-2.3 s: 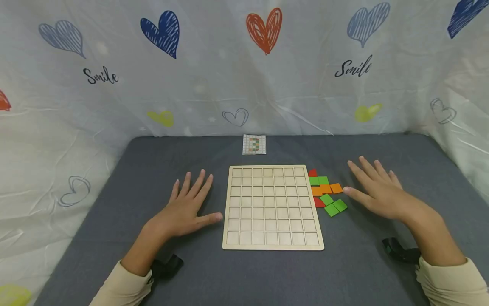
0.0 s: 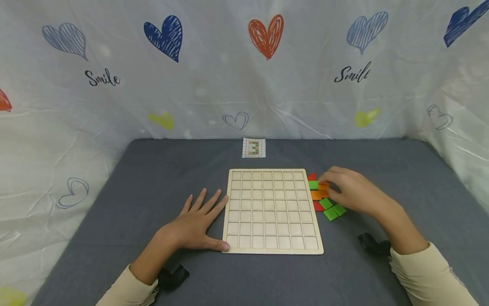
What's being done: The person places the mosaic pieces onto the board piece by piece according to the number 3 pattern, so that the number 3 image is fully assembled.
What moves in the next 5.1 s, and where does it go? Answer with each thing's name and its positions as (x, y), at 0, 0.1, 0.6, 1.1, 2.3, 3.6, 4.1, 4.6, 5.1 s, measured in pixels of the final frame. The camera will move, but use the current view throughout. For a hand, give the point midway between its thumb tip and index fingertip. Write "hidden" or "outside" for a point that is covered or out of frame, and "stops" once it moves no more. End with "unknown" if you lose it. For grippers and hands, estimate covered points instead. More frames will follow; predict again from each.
orange square tile: (324, 186) (322, 186) (306, 183) (294, 183) (276, 184) (263, 185) (260, 185) (257, 186) (255, 187)
right hand: (322, 189) (318, 188) (305, 187) (293, 187) (274, 187) (263, 187) (261, 187) (258, 188) (257, 190)

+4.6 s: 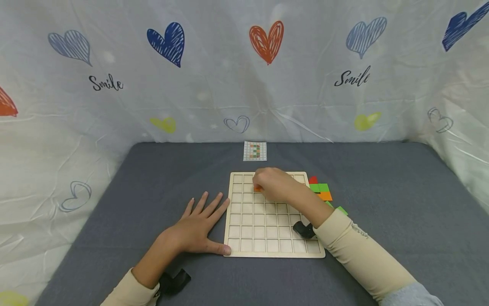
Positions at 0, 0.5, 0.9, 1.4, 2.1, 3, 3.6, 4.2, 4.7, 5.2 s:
green square tile: (342, 211) (342, 211) (342, 211) (342, 211) (342, 211) (342, 213) (341, 213) (341, 207) (335, 204) (329, 201)
right hand: (259, 190) (258, 193) (258, 193) (258, 193) (307, 190) (339, 217) (337, 218) (336, 208) (330, 208) (324, 205)

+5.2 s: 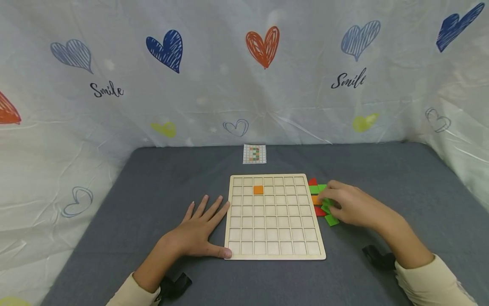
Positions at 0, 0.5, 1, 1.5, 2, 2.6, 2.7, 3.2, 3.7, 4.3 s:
green square tile: (328, 202) (317, 200) (306, 195) (294, 194) (283, 192) (280, 191) (279, 191) (276, 190) (271, 190) (268, 192)
right hand: (323, 206) (314, 202) (304, 197) (292, 196) (280, 194) (277, 192) (276, 193) (274, 194) (275, 193) (267, 195)

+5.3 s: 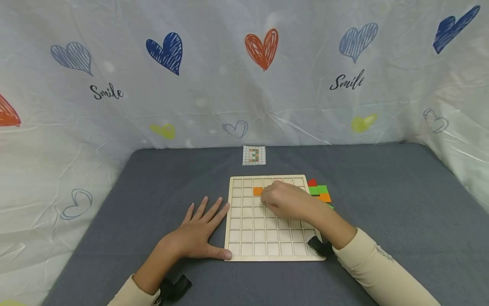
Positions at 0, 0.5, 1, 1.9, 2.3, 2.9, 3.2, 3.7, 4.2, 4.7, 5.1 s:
red quarter-circle tile: (312, 183) (312, 183) (312, 182) (312, 182) (312, 184) (315, 183) (317, 182) (317, 183) (318, 182) (303, 188) (291, 193)
right hand: (269, 204) (286, 205) (299, 197) (307, 185) (311, 185) (312, 182) (314, 184) (313, 184) (313, 184) (299, 192) (288, 195)

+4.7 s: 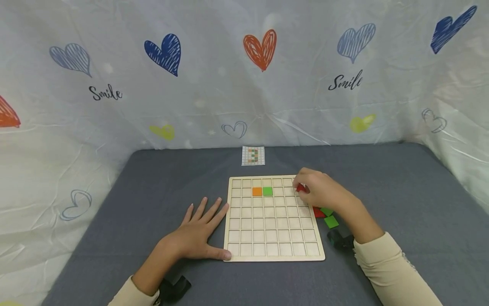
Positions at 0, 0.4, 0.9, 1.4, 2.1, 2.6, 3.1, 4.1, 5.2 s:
red quarter-circle tile: (302, 188) (290, 193) (286, 193) (282, 191) (278, 192) stops
right hand: (298, 192) (287, 195) (283, 195) (280, 194) (277, 195) (279, 200) (297, 205) (325, 193) (322, 191)

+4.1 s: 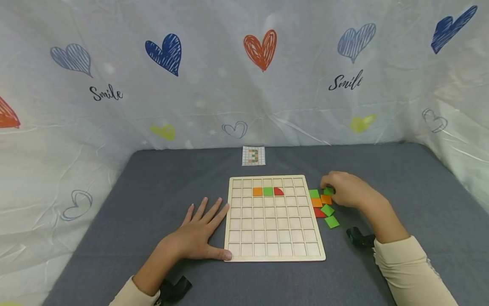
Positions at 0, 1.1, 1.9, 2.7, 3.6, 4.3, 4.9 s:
green square tile: (329, 191) (327, 189) (314, 191) (290, 199) (280, 202) stops
right hand: (325, 193) (323, 191) (313, 194) (288, 201) (282, 204) (281, 203) (285, 209)

